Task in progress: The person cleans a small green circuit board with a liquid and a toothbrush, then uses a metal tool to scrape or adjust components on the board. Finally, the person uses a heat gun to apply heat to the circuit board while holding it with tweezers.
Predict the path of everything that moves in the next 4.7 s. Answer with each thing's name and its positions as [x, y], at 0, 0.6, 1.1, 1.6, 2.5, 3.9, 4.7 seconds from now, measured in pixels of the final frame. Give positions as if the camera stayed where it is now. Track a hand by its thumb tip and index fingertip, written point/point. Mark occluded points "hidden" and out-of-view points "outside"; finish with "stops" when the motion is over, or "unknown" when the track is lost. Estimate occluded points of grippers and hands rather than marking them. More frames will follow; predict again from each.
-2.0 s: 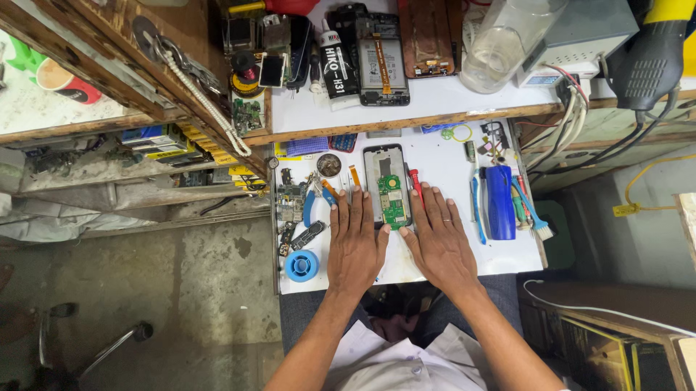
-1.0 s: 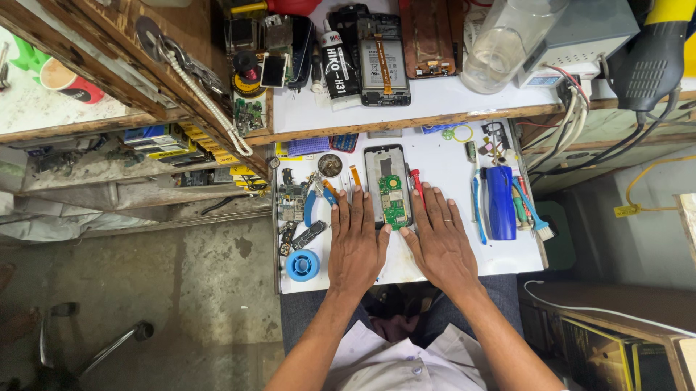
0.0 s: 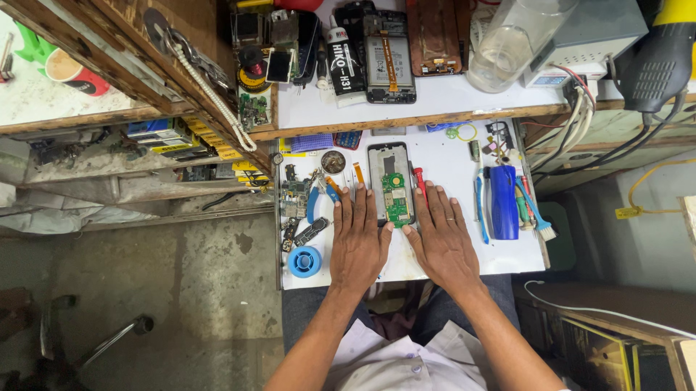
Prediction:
small green circuit board: [396, 200] [396, 200] [396, 200] [399, 202] [405, 212] [396, 238] [394, 236]
left hand: [391, 225]/[367, 193] [403, 230]/[376, 184] [403, 237]/[394, 176] [405, 237]/[401, 167] [412, 247]/[416, 181] [394, 241]/[393, 215] [383, 234]/[392, 217]
right hand: [404, 226]/[421, 187] [410, 223]/[425, 190] [421, 219]/[427, 196] [421, 219]/[427, 195] [425, 226]/[433, 199] [522, 77]/[592, 23] [489, 17]/outside

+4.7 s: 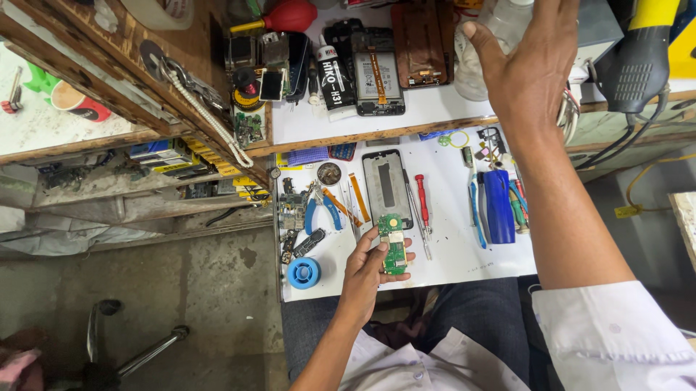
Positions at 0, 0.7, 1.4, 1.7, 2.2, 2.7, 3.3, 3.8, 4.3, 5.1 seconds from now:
small green circuit board: [393, 244] [391, 235] [392, 224] [393, 224] [396, 227] [395, 227] [397, 230] [393, 233] [388, 236] [393, 241]
clear plastic spray bottle: [492, 47] [491, 189] [439, 295] [439, 295] [446, 282] [445, 289] [448, 291] [524, 66] [490, 51] [499, 53]
left hand: [382, 242]/[391, 225] [382, 235]/[389, 219] [383, 228]/[389, 209] [383, 228]/[392, 209] [386, 231]/[395, 212] [385, 230]/[393, 212] [386, 231]/[395, 214] [383, 235]/[391, 217] [378, 237]/[384, 220] [388, 244]/[389, 225]
right hand: [471, 29]/outside [462, 184]/[521, 114] [407, 277]/[419, 226] [407, 277]/[419, 229] [416, 262]/[437, 217] [415, 271]/[431, 222] [415, 269]/[433, 226] [492, 81]/[584, 10] [467, 34]/outside [464, 193]/[481, 199]

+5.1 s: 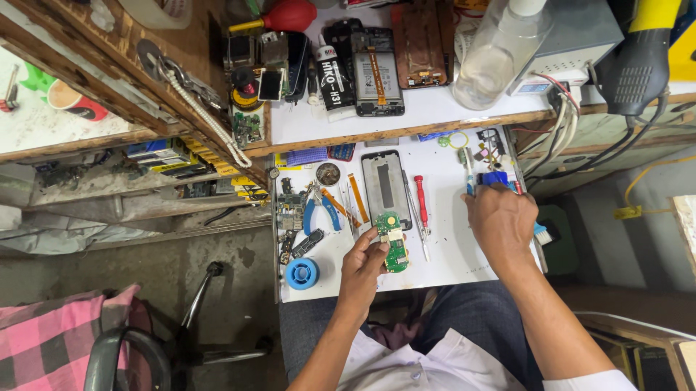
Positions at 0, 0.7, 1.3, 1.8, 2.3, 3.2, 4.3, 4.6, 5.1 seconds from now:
small green circuit board: [391, 242] [390, 239] [395, 241] [397, 237] [404, 239] [407, 243] [403, 239] [402, 239] [396, 237]
blue and white toothbrush: [471, 189] [455, 219] [441, 253] [453, 242] [455, 242] [448, 236] [445, 236] [443, 237] [455, 241]
left hand: [386, 244]/[388, 226] [386, 247]/[384, 224] [389, 256]/[388, 223] [394, 254]/[389, 218] [400, 259]/[396, 220] [400, 263]/[396, 222] [398, 260]/[394, 220] [397, 260]/[394, 220] [392, 257]/[388, 217]
right hand: [463, 194]/[480, 200] [450, 236]/[447, 211] [466, 262]/[444, 245] [475, 253]/[451, 238] [471, 252]/[449, 238] [474, 245]/[449, 228] [470, 244]/[445, 229] [473, 244]/[445, 230] [482, 253]/[457, 235]

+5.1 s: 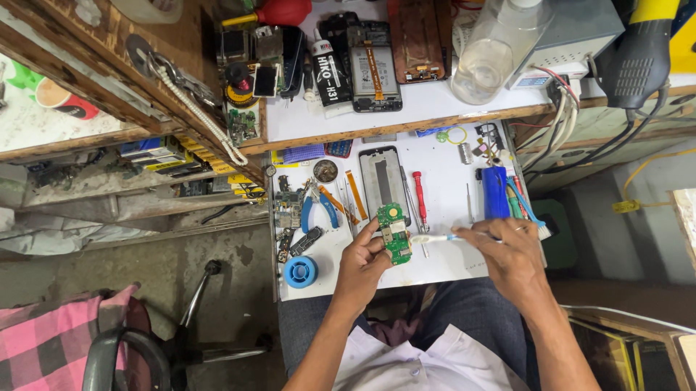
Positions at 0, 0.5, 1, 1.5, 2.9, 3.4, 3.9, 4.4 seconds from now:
blue and white toothbrush: [455, 237] [451, 238] [451, 244] [443, 248] [451, 232] [450, 232] [451, 223] [437, 249]
right hand: [481, 249]/[456, 231] [477, 252]/[445, 237] [479, 254]/[450, 238] [476, 257]/[443, 242] [476, 243]/[448, 227] [476, 243]/[446, 226] [479, 240]/[452, 221] [475, 255]/[443, 237]

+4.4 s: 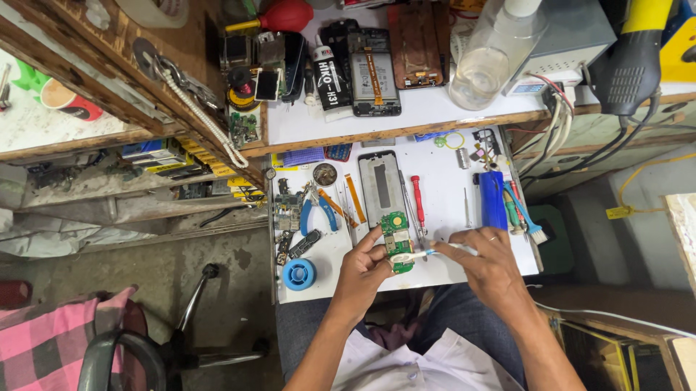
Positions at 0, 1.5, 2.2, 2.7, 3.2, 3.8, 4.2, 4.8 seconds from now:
small green circuit board: [398, 241] [383, 237] [388, 248] [394, 255] stops
blue and white toothbrush: [435, 252] [469, 224] [447, 203] [448, 200] [448, 200] [448, 200] [449, 201] [449, 230]
left hand: [392, 262]/[389, 222] [380, 257]/[373, 219] [384, 262]/[378, 235] [391, 270]/[382, 242] [393, 271]/[383, 243] [394, 270]/[382, 240] [397, 285]/[379, 236] [397, 289]/[382, 231]
right hand: [472, 259]/[441, 241] [480, 237]/[473, 217] [449, 224]/[449, 210] [450, 222]/[448, 206] [449, 222]/[447, 206] [447, 223]/[448, 205] [447, 224]/[446, 206] [454, 244]/[451, 219]

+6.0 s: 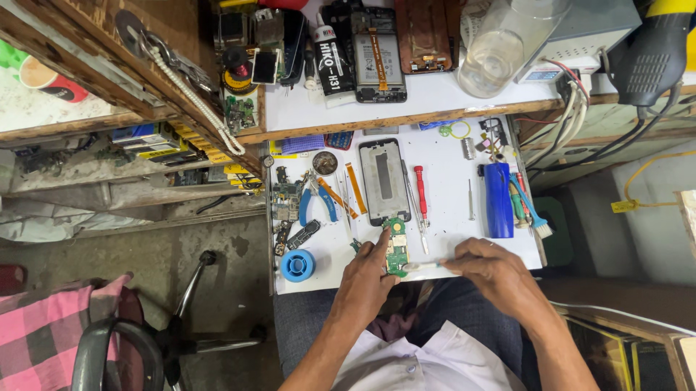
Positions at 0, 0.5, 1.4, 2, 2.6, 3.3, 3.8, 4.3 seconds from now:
blue and white toothbrush: [446, 264] [446, 259] [438, 249] [452, 238] [446, 199] [433, 179] stops
right hand: [461, 276]/[442, 261] [456, 274]/[441, 261] [454, 265]/[434, 251] [460, 251]/[451, 235] [439, 220]/[432, 206] [404, 215]/[402, 201] stops

